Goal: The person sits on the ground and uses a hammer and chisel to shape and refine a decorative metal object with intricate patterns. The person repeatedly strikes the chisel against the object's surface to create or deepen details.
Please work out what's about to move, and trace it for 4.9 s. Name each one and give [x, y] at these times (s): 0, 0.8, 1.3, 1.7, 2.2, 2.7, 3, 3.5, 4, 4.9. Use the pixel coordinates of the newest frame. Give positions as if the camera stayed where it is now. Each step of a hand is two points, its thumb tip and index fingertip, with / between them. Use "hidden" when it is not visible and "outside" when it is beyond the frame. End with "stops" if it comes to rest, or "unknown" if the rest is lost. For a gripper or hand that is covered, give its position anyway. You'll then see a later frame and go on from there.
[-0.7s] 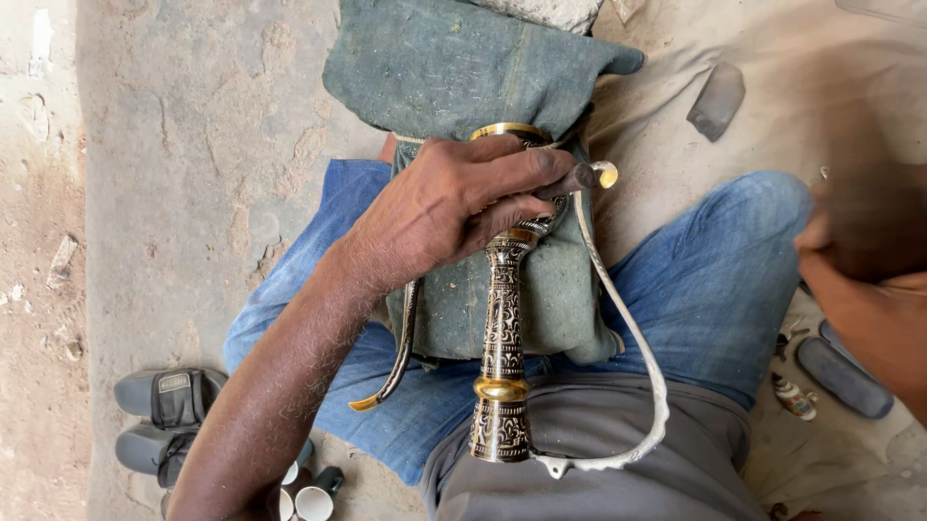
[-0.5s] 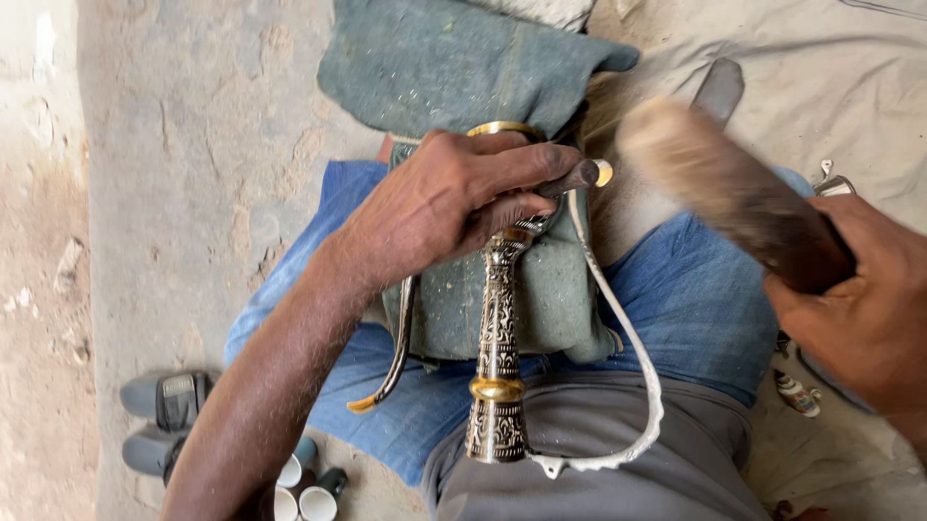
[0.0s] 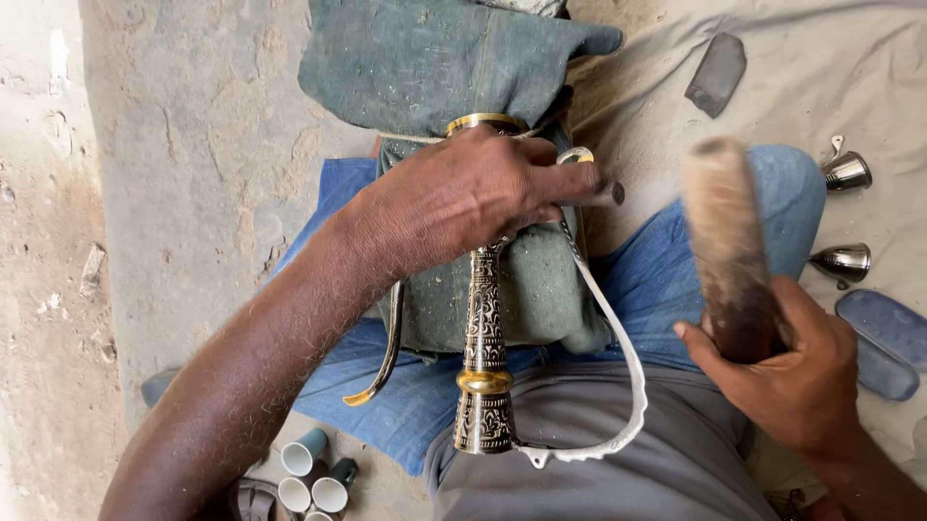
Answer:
wooden mallet stick: [729, 249] [694, 263] [816, 264] [800, 267] [699, 276] [829, 258] [704, 252] [727, 247] [846, 224] [706, 249]
left hand: [557, 216]/[587, 178] [553, 219]/[593, 179] [561, 215]/[601, 178] [571, 213]/[615, 184] [564, 223]/[607, 197] [566, 214]/[594, 169] [565, 214]/[593, 159] [567, 219]/[602, 180] [574, 214]/[604, 168] [571, 217]/[608, 174]
right hand: [693, 328]/[729, 293] [687, 331]/[730, 318] [698, 326]/[738, 320] [689, 330]/[727, 316] [659, 330]/[696, 315] [702, 343]/[734, 303] [699, 331]/[745, 296] [703, 305]/[745, 288] [709, 308]/[747, 283] [711, 300]/[754, 292]

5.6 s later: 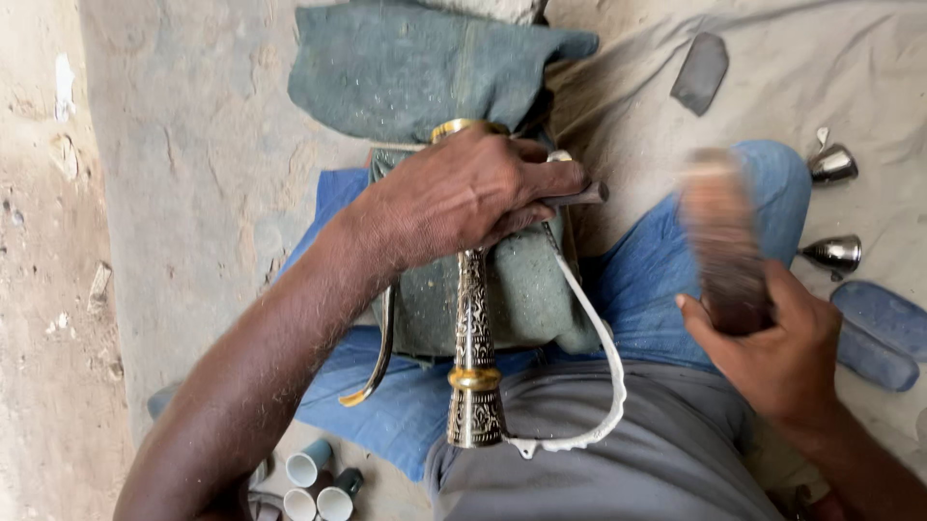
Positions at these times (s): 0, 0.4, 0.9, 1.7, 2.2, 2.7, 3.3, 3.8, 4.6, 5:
wooden mallet stick: [724, 243] [808, 249] [643, 232] hidden hidden hidden [626, 243] [662, 181] [591, 225] [592, 197]
small metal chisel: [579, 194] [581, 209] [582, 214] hidden hidden hidden [419, 188] [429, 216] hidden hidden
ornate metal ewer: [472, 282] [472, 282] [472, 282] [493, 255] [484, 249] [432, 272] [434, 299] stops
pale stone block: [495, 9] [495, 9] [495, 9] [495, 9] outside [497, 3] stops
left hand: [551, 213]/[578, 179] [557, 222]/[586, 193] [553, 194]/[579, 188] [582, 472]/[578, 451] [552, 436]/[560, 425] [509, 496]/[528, 474] [450, 218]/[434, 180] [473, 222]/[439, 203] [452, 250]/[439, 228] [458, 238]/[448, 219]
right hand: [691, 300]/[727, 283] [675, 293]/[704, 282] [624, 284]/[645, 268] [614, 31]/outside outside [623, 26]/outside [603, 248]/[619, 186] [724, 247]/[742, 186] [766, 243]/[709, 147] [750, 221]/[716, 150]

